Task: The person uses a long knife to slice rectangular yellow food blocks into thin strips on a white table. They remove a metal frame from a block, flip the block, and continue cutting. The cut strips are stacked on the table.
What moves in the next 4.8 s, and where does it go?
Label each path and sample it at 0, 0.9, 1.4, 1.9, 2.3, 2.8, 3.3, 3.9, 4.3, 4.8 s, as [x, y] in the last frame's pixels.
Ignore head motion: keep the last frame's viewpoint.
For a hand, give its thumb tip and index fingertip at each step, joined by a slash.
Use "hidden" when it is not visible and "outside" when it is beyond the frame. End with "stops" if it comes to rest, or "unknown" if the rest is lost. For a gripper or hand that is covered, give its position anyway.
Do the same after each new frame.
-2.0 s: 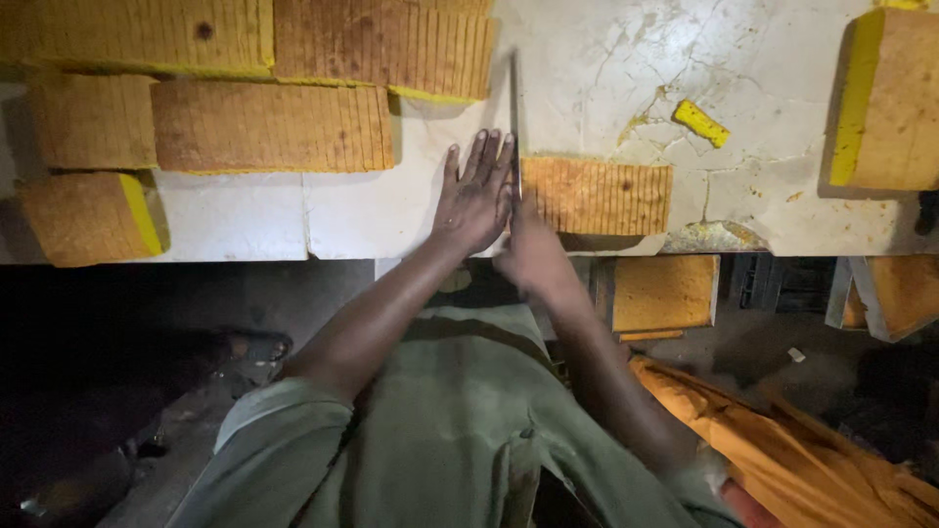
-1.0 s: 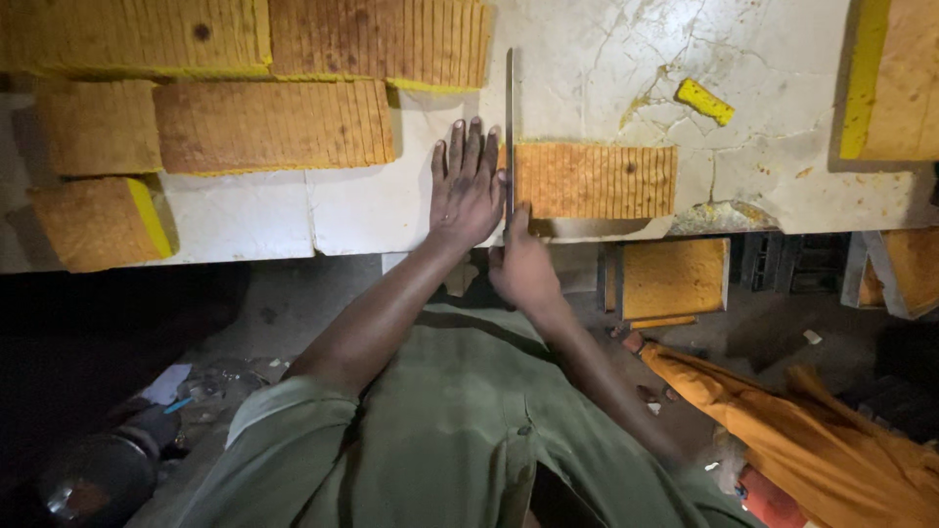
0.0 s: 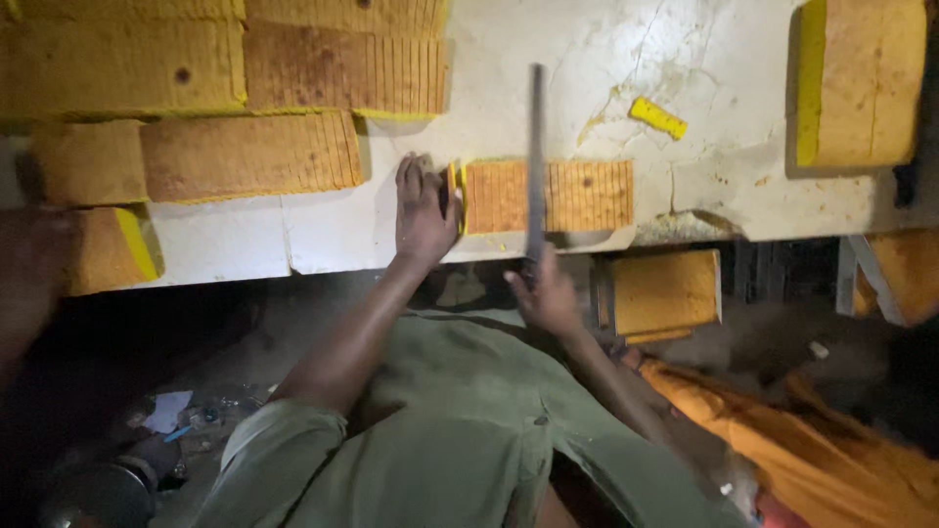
long knife: [536, 169] [579, 78] [310, 116] [451, 160] [618, 153] [691, 264] [850, 204] [842, 118] [637, 159] [625, 205]
yellow cake block with dark spot: [546, 197] [528, 193] [299, 227] [258, 217] [197, 228] stops
yellow cake block with golden crust: [833, 84] [833, 84] [833, 84] [833, 84] [833, 84] [833, 84] [833, 84] [744, 132] [552, 207] [545, 199]
small yellow cake scrap: [657, 117] [657, 117] [657, 117] [657, 117] [657, 117] [657, 117] [624, 57] hidden hidden hidden
left hand: [453, 195]/[437, 178] [492, 247]/[462, 184] [270, 273]/[199, 219] [364, 278]/[331, 228] [489, 259]/[453, 218] [657, 223]/[659, 179] [725, 82]/[743, 52] [713, 102]/[716, 49] [501, 222]/[462, 178] [589, 240]/[610, 163]
right hand: [509, 275]/[545, 241] [596, 169]/[607, 157] [361, 204]/[366, 181] [469, 233]/[483, 221] [670, 207]/[670, 197] [686, 297]/[700, 298] [784, 251]/[783, 257] [778, 196]/[794, 190] [636, 239]/[630, 240] [612, 288]/[627, 264]

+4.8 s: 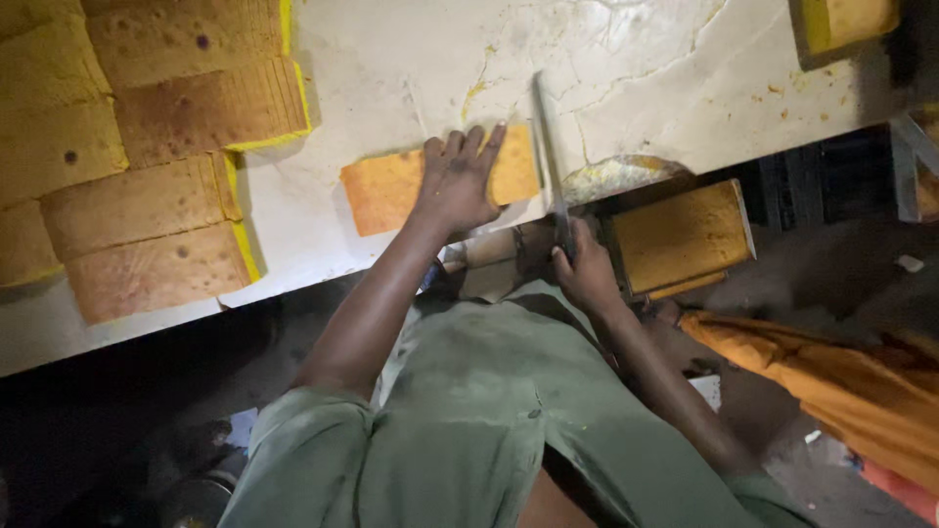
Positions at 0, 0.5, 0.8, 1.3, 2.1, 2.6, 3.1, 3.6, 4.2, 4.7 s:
long knife: [550, 161] [517, 121] [533, 197] [549, 156] [498, 126] [504, 126] [511, 173] [530, 220] [524, 210] [471, 122]
thin yellow cake end slice: hidden hidden hidden [522, 147] [356, 167] [236, 181] stops
left hand: [502, 210]/[498, 125] [517, 174]/[500, 119] [518, 178]/[499, 125] [527, 215]/[531, 188] [504, 165]/[486, 115] [500, 164]/[479, 115] [501, 172]/[479, 123] [495, 173]/[474, 125] [489, 173]/[470, 125] [483, 168]/[460, 118]
right hand: [557, 252]/[567, 224] [546, 210]/[552, 182] [562, 285]/[565, 254] [549, 257]/[564, 242] [526, 226]/[532, 195] [519, 231]/[533, 190] [534, 277]/[544, 232] [549, 317]/[556, 267] [547, 283]/[550, 250] [496, 241]/[509, 197]

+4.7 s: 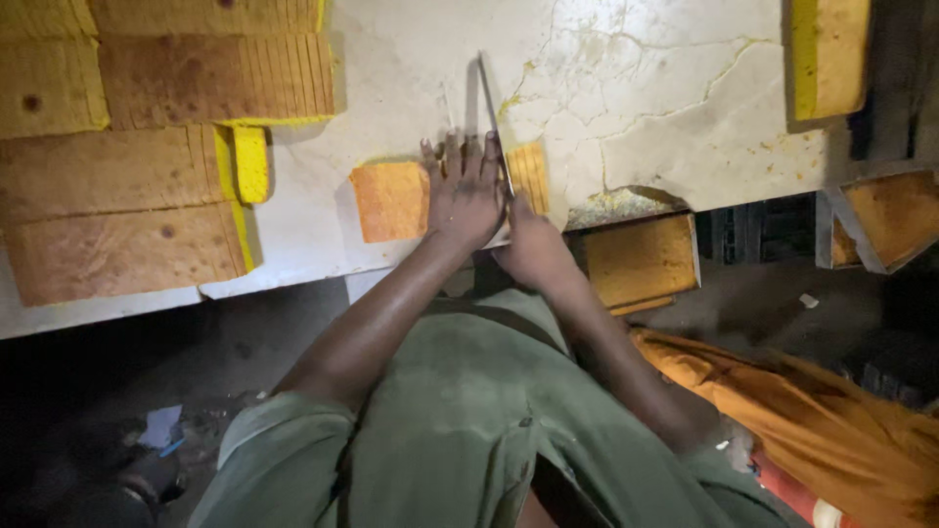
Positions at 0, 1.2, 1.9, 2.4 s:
long knife: [496, 135] [492, 141] [483, 138] [488, 178]
left hand: [503, 182]/[488, 130] [488, 184]/[475, 133] [484, 181]/[468, 129] [481, 190]/[464, 140]
right hand: [506, 255]/[522, 213] [504, 257]/[519, 220] [489, 250]/[509, 203] [493, 295]/[513, 246]

